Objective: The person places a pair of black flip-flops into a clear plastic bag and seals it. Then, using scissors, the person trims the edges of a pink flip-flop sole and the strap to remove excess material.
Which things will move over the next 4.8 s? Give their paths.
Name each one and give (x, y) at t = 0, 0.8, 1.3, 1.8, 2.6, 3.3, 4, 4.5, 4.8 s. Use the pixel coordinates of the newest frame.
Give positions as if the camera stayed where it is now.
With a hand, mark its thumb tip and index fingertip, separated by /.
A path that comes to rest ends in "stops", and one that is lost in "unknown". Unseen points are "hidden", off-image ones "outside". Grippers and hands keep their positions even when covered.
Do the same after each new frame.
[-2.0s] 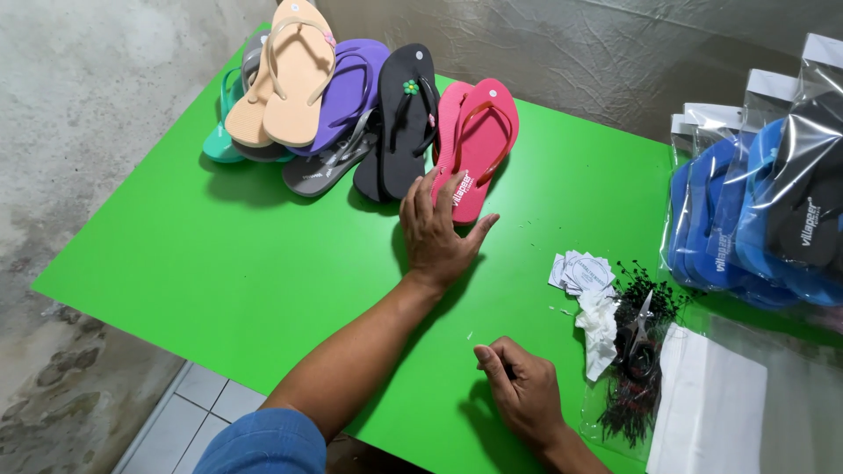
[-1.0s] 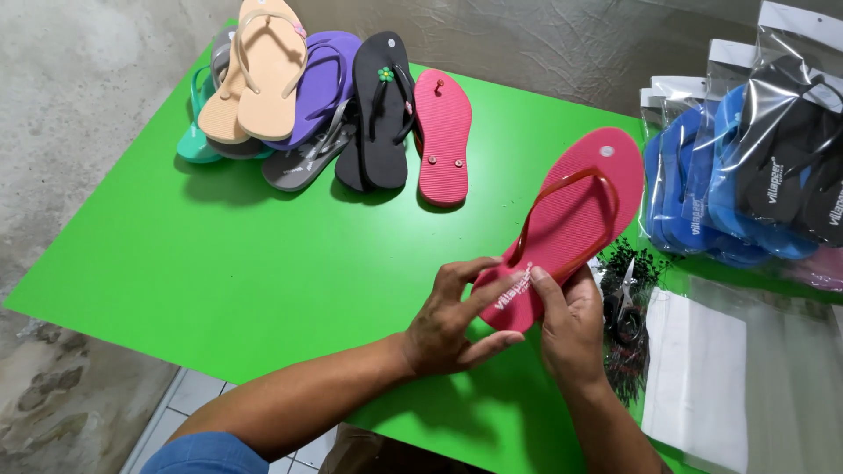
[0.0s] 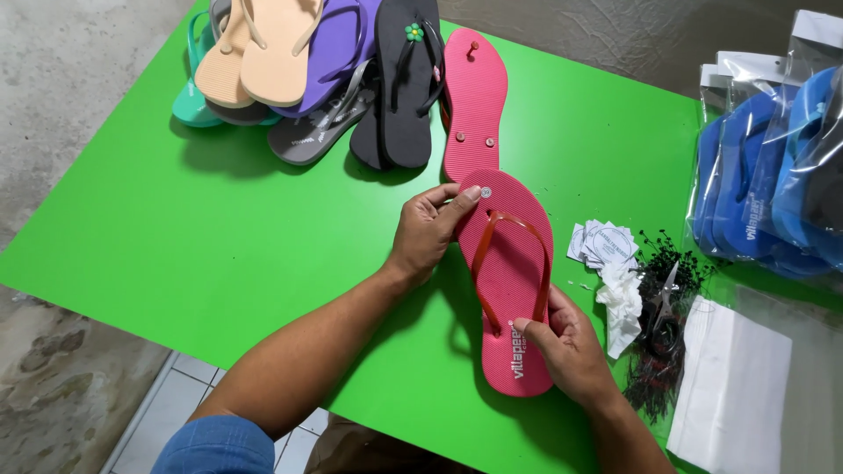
pink flip-flop with red strap: (507, 280) (487, 269) (481, 271) (470, 265) (468, 269) (496, 290) (485, 343) (480, 355) (581, 295)
black-handled scissors: (664, 307) (664, 307) (664, 307) (664, 307) (693, 297) (597, 290) (618, 311) (595, 334) (658, 376)
left hand: (477, 193)/(482, 194) (476, 231)/(487, 177) (450, 197)/(503, 208) (437, 183)/(487, 188) (438, 186)/(492, 194) (489, 224)/(493, 202) (527, 283)/(537, 270) (517, 334)/(545, 269) (559, 318)/(583, 279)
right hand: (519, 320)/(512, 280) (462, 389)/(505, 286) (476, 373)/(510, 282) (645, 309)/(664, 334) (692, 320)/(688, 333) (566, 313)/(576, 312) (544, 297)/(598, 275) (537, 316)/(585, 291) (581, 327)/(662, 307)

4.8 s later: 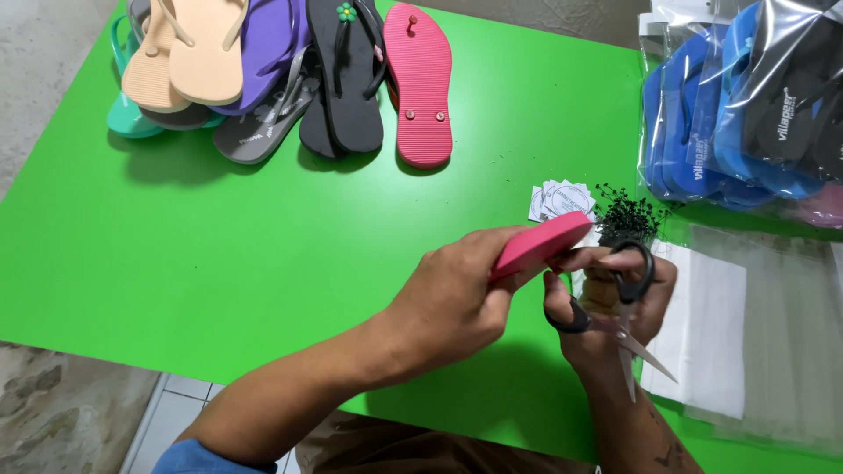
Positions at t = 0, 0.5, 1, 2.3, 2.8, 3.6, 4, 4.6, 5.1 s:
pink flip-flop with red strap: (533, 253) (557, 258) (480, 251) (474, 266) (475, 289) (472, 318) (455, 291) (466, 303) (468, 303)
black-handled scissors: (616, 319) (711, 335) (715, 306) (573, 240) (565, 246) (533, 242) (487, 281) stops
left hand: (514, 277)/(533, 236) (568, 263)/(597, 217) (497, 200)/(498, 190) (501, 186)/(497, 221) (503, 222)/(506, 216) (469, 194)/(484, 181) (417, 159)/(427, 186) (435, 171)/(432, 195) (439, 172)/(435, 195)
right hand: (538, 283)/(610, 253) (604, 277)/(676, 270) (647, 287)/(626, 275) (543, 257)/(556, 252) (522, 267)/(548, 256) (515, 257)/(529, 260) (482, 303)/(500, 309) (479, 304)/(492, 316) (480, 300)/(494, 314)

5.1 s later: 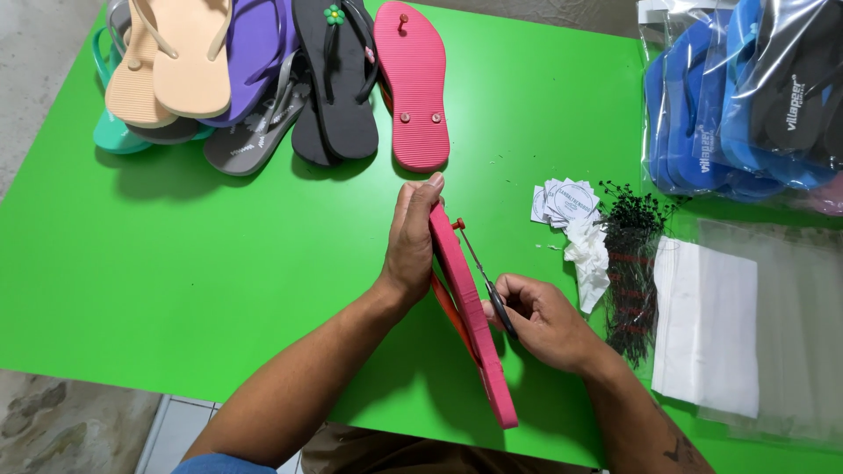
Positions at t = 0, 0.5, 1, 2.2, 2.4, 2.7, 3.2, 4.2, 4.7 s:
black-handled scissors: (493, 290) (492, 286) (498, 295) (504, 296) (503, 294) (502, 292) (502, 296) (537, 258) (523, 267)
left hand: (437, 178)/(434, 201) (437, 183)/(434, 198) (434, 181)/(432, 198) (434, 183)/(433, 201) (439, 186)/(437, 203) (443, 187)/(441, 206) (438, 186)/(437, 205) (482, 211)/(465, 205) (464, 218)/(476, 187)
right hand: (483, 308)/(499, 320) (483, 305)/(502, 320) (489, 313)/(511, 323) (493, 317)/(516, 326) (494, 318)/(516, 322) (496, 305)/(517, 315) (494, 318)/(518, 324) (522, 274)/(523, 281) (491, 294)/(512, 268)

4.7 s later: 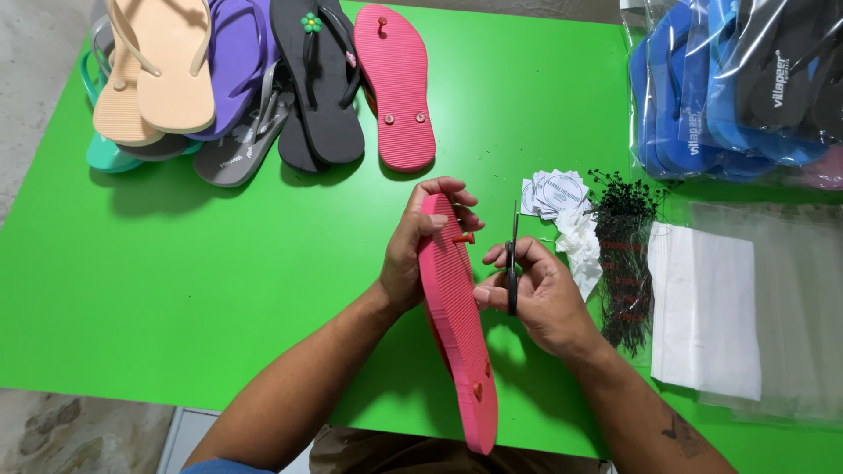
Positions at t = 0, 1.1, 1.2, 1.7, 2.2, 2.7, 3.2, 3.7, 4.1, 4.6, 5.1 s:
pink flip-flop with red strap: (460, 321) (445, 296) (451, 295) (449, 299) (442, 298) (438, 289) (429, 281) (436, 273) (429, 273) (412, 290) (415, 298)
black-handled scissors: (511, 262) (531, 242) (533, 242) (545, 245) (550, 244) (530, 258) (522, 265) (518, 270) (518, 269) (528, 276) (554, 289)
left hand: (445, 217)/(458, 185) (451, 214)/(456, 210) (464, 209)/(471, 209) (481, 216)/(497, 215) (476, 207)/(498, 216) (473, 210)/(480, 213) (452, 199)/(456, 201) (444, 209)/(451, 186) (447, 219)/(453, 193) (441, 257)/(462, 240) (459, 267)/(472, 262)
right hand: (480, 291)/(500, 263) (510, 261)/(511, 262) (515, 256)/(506, 264) (530, 258)/(515, 261) (535, 260)/(527, 273) (515, 276)/(526, 292) (507, 283)/(518, 297) (498, 291)/(529, 292) (499, 287)/(529, 292) (527, 303)/(563, 289) (575, 320)/(599, 298)

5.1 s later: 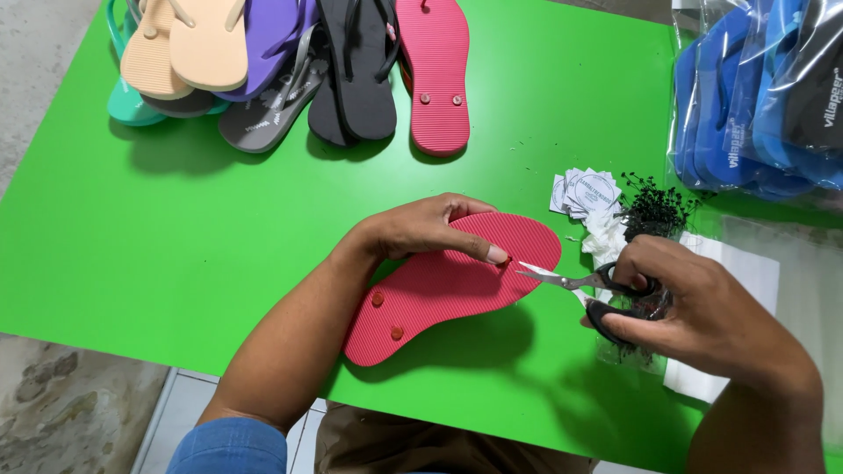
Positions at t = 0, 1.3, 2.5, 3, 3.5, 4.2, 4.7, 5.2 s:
pink flip-flop with red strap: (450, 284) (477, 280) (481, 287) (481, 272) (479, 262) (505, 265) (479, 302) (495, 326)
black-handled scissors: (587, 288) (619, 236) (597, 293) (619, 238) (628, 233) (639, 188) (599, 212) (610, 206)
left hand: (502, 257)/(512, 253) (531, 273)/(533, 241) (524, 291)/(542, 239) (529, 253)/(531, 229) (524, 237)/(534, 186) (538, 222)/(549, 194) (527, 243)/(515, 242) (531, 227)/(517, 241)
right hand: (606, 322)/(635, 302) (626, 277)/(653, 259) (611, 325)/(646, 300) (629, 273)/(662, 271) (639, 267)/(672, 263) (593, 225)/(640, 201) (560, 250)/(609, 220) (571, 243)/(603, 214)

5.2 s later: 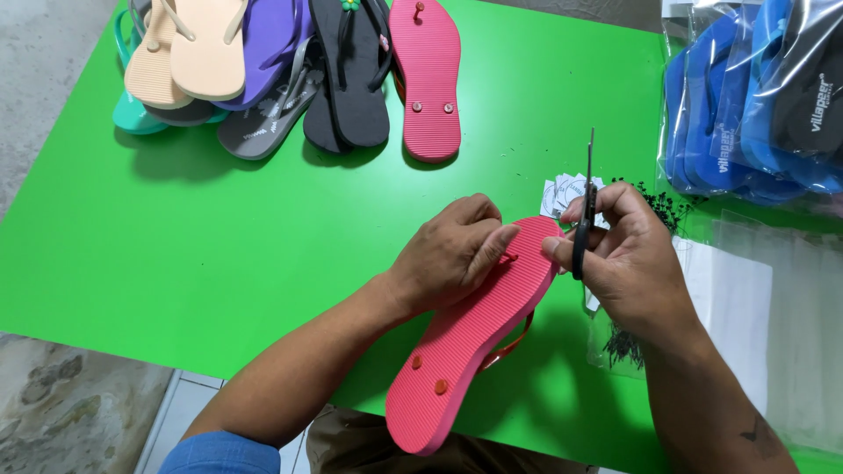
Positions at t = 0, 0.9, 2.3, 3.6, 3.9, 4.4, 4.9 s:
pink flip-flop with red strap: (474, 329) (505, 185) (491, 175) (484, 271) (486, 283) (492, 279) (491, 268)
black-handled scissors: (586, 211) (656, 166) (608, 185) (641, 174) (630, 184) (621, 191) (623, 190)
left hand: (505, 231)/(496, 245) (459, 167)/(465, 139) (449, 158)/(448, 140) (492, 236)/(510, 267) (487, 193)/(524, 214) (514, 242)/(527, 230) (503, 225)/(506, 222)
right hand: (548, 247)/(580, 219) (610, 175)/(612, 179) (565, 220)/(577, 195) (577, 191)/(600, 179) (568, 199)/(601, 184) (562, 204)/(602, 192) (582, 203)/(602, 196)

